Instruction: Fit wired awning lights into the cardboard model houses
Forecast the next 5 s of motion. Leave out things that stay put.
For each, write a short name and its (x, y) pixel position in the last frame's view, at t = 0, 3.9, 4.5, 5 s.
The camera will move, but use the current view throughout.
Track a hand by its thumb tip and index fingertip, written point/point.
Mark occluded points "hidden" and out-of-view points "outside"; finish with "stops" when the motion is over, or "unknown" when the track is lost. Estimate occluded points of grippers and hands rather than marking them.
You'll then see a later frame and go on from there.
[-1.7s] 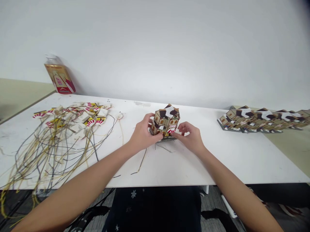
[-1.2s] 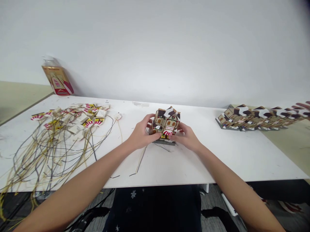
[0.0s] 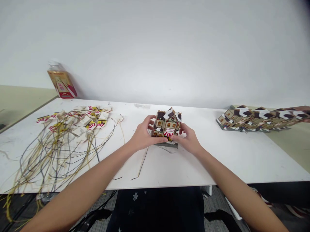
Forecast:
cardboard model house: (230, 120) (185, 124) (182, 122) (185, 123)
left hand: (167, 139)/(158, 118) (61, 125)/(47, 125) (113, 113)/(112, 114) (158, 123)/(162, 123)
right hand: (170, 136)/(174, 128) (178, 130)/(193, 110) (173, 130)/(192, 109) (184, 128)/(191, 118)

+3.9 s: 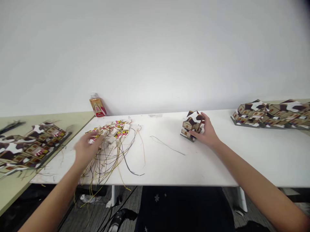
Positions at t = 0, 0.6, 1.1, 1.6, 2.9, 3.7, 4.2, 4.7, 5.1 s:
cardboard model house: (192, 126) (189, 124) (189, 124) (185, 121) stops
red-and-white striped wired awning light: hidden hidden hidden (168, 131) (176, 137) (183, 152) (174, 145) (207, 138) (201, 138)
loose thin dark wire: (168, 146) (168, 146) (168, 146) (174, 145) hidden hidden hidden hidden hidden
left hand: (102, 135)/(94, 135) (134, 123)/(133, 124) (169, 127)/(172, 127) (164, 126)/(165, 125) (171, 131)/(172, 131) (180, 145)/(186, 141) (161, 130)/(166, 123) unknown
right hand: (189, 132)/(201, 113) (185, 133)/(199, 112) (193, 130)/(197, 120) (184, 152)/(188, 152) unknown

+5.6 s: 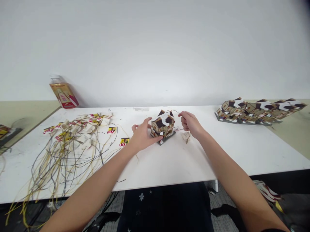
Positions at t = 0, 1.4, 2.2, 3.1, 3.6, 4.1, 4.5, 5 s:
cardboard model house: (163, 127) (155, 119) (153, 118) (152, 117) (148, 113) (139, 108) (132, 107) (149, 113)
red-and-white striped wired awning light: (185, 136) hidden (188, 135) hidden hidden hidden (132, 100) (157, 116)
left hand: (163, 138)/(152, 118) (155, 125)/(144, 114) (154, 124)/(143, 115) (152, 122)/(140, 114) (146, 115)/(143, 117) (136, 110)/(135, 113) (128, 108)/(130, 112) (147, 117)/(142, 117)
right hand: (180, 111)/(180, 116) (173, 131)/(166, 125) (166, 128)/(163, 126) (163, 128)/(169, 129) (163, 130)/(169, 133) (162, 138)/(168, 141) (164, 144)/(169, 143) (170, 124)/(171, 119)

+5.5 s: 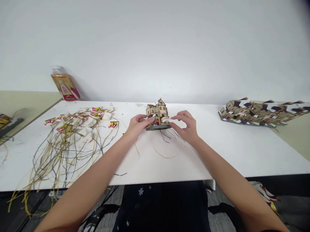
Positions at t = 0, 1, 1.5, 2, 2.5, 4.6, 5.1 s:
red-and-white striped wired awning light: (166, 120) (166, 120) (165, 119) (163, 126) (162, 129) hidden hidden
left hand: (156, 117)/(148, 117) (157, 119)/(149, 117) (157, 120)/(150, 117) (161, 129)/(152, 117) (160, 131)/(152, 118) unknown
right hand: (172, 122)/(172, 120) (174, 123)/(171, 123) (169, 124)/(173, 117) (164, 130)/(171, 113) (164, 130)/(170, 113) (171, 123)/(173, 113) (168, 126)/(171, 116)

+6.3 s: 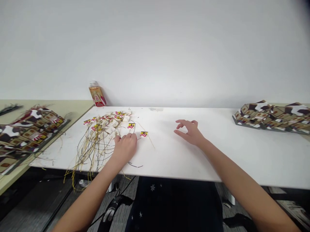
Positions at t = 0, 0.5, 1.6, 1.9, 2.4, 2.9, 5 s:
red-and-white striped wired awning light: (144, 134) (170, 137) (186, 127) stops
red-and-white striped wired awning light: (131, 126) (131, 126) (112, 118) (109, 116) hidden hidden hidden
left hand: (135, 138)/(134, 141) (169, 140)/(168, 142) unknown
right hand: (175, 131)/(176, 125) (169, 138)/(167, 136) (182, 122)/(181, 125) stops

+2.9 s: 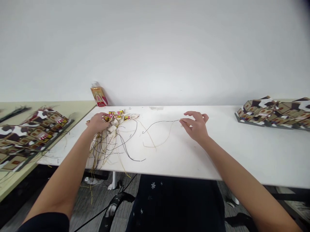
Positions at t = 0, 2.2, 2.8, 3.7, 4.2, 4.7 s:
left hand: (110, 120)/(107, 114) (116, 115)/(112, 113) (119, 136)/(115, 138) (102, 122)/(99, 116) (112, 131)/(112, 128) unknown

